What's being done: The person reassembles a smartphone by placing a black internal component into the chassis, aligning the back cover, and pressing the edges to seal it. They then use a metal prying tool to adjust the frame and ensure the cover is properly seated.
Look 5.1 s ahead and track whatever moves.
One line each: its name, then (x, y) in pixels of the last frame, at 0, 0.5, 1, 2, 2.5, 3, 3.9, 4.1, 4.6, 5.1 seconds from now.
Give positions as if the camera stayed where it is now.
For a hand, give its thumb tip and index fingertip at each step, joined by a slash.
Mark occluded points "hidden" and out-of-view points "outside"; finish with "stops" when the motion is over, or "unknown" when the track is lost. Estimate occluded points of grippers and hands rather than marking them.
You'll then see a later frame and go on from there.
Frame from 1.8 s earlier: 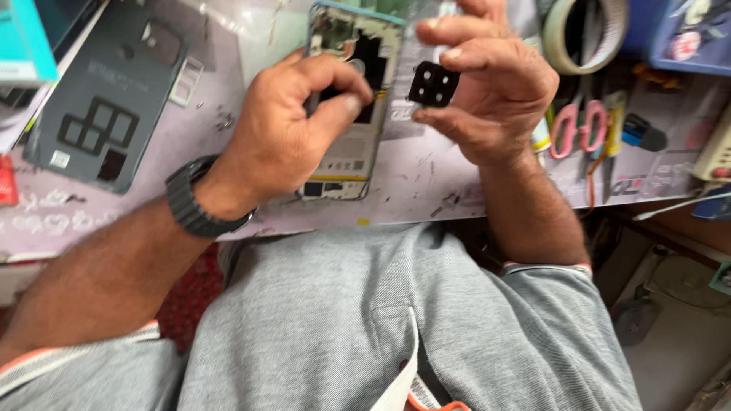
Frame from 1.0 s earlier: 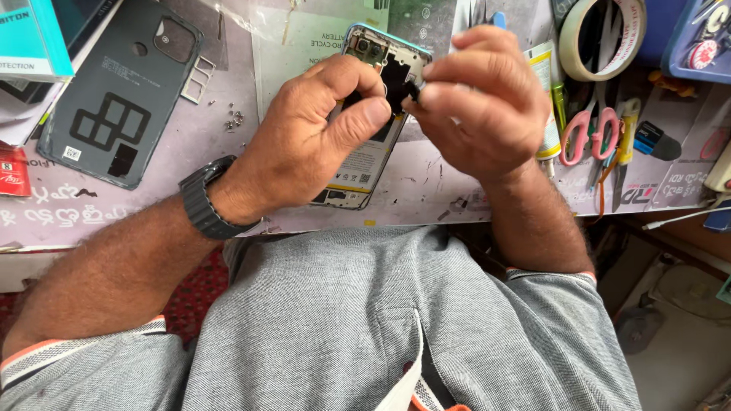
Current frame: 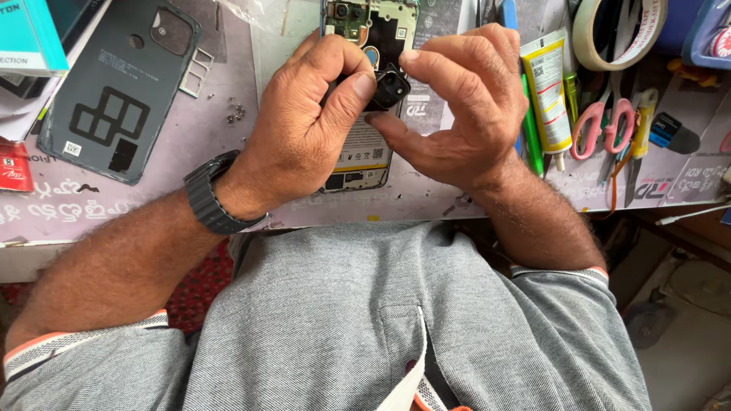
opened smartphone with blue frame: (362, 94) (361, 94) (369, 94) (370, 91) (364, 103) (364, 110) (367, 114) (366, 117) stops
black square camera lens cover: (389, 87) (389, 85) (429, 77) (426, 80) (388, 108) (383, 122) (388, 77) (379, 71) stops
left hand: (370, 78)/(354, 90) (369, 78)/(356, 93) (366, 81)/(369, 93) (375, 106)/(371, 82) (370, 114)/(363, 106) (368, 127)/(364, 120) (360, 119)/(356, 1) (360, 108)/(366, 35) (351, 99)/(367, 40) (368, 75)/(369, 64)
right hand: (374, 103)/(412, 59) (379, 97)/(412, 57) (413, 77)/(455, 48) (422, 111)/(446, 66) (407, 130)/(409, 71) (407, 126)/(395, 101) (403, 88)/(414, 57) (402, 85)/(403, 55) (399, 84)/(393, 56) (393, 85)/(391, 58)

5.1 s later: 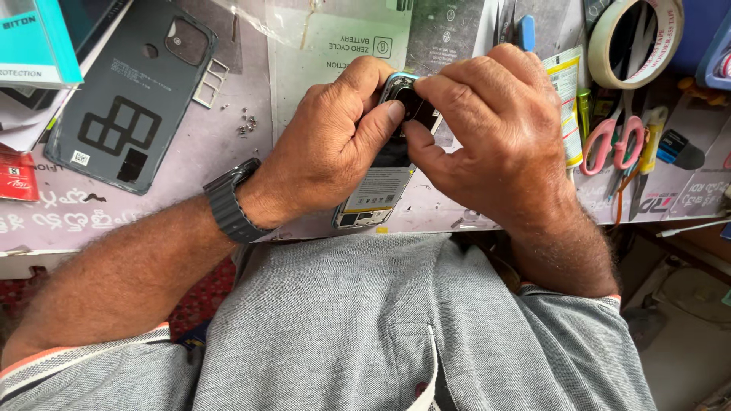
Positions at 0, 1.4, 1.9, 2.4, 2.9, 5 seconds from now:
opened smartphone with blue frame: (391, 151) (400, 144) (399, 146) (394, 146) (389, 145) (345, 102)
black square camera lens cover: (408, 102) (391, 96) (388, 95) (385, 96) (379, 87) (345, 44)
left hand: (400, 107)/(401, 93) (393, 102)/(390, 101) (396, 95)/(383, 104) (385, 99)/(383, 104) (381, 88)/(369, 103) (330, 38)/(325, 41)
right hand: (425, 115)/(428, 93) (408, 101)/(413, 67) (410, 95)/(409, 71) (402, 95)/(407, 74) (427, 107)/(401, 59) (365, 161)/(385, 125)

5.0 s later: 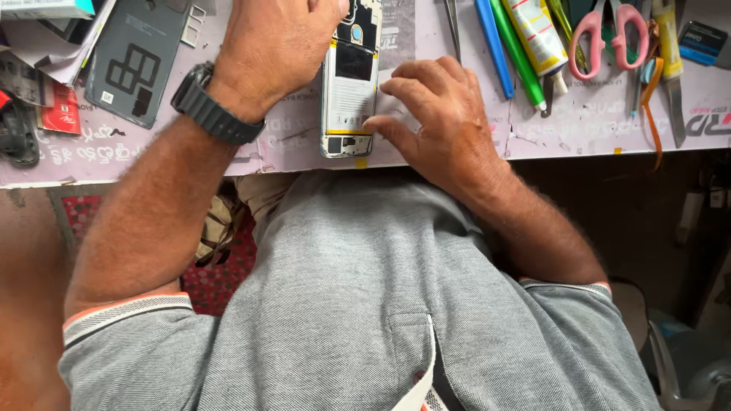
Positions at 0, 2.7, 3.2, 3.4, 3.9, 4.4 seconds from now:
opened smartphone with blue frame: (352, 71) (357, 87) (359, 101) (362, 85) stops
black square camera lens cover: (346, 9) (372, 23) stops
left hand: (326, 3)/(323, 7) (300, 42)/(300, 47) (335, 63)/(335, 61) unknown
right hand: (368, 127)/(385, 86) (401, 57)/(392, 25) (394, 58)/(373, 41) (424, 32)/(433, 49) (410, 124)/(393, 124) (405, 123)/(389, 123)

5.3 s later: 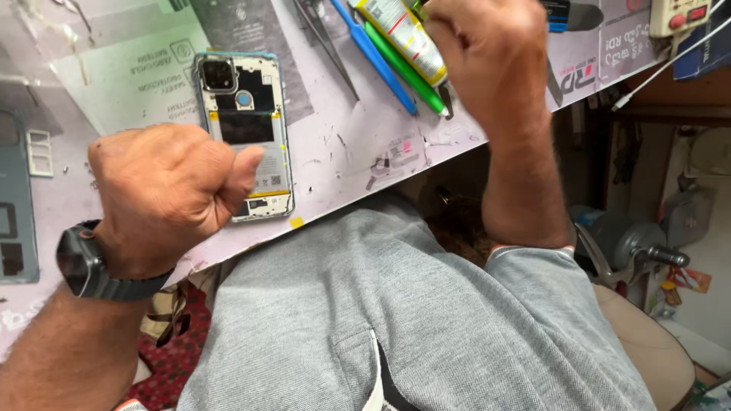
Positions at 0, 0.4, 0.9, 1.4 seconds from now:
lime-green precision screwdriver: (419, 11) (427, 12) (454, 5) (222, 81)
left hand: (251, 150)/(219, 171) (232, 135)/(212, 160) (186, 130)/(167, 158) unknown
right hand: (432, 17)/(435, 17) (438, 25)/(440, 12) outside (206, 79)/outside

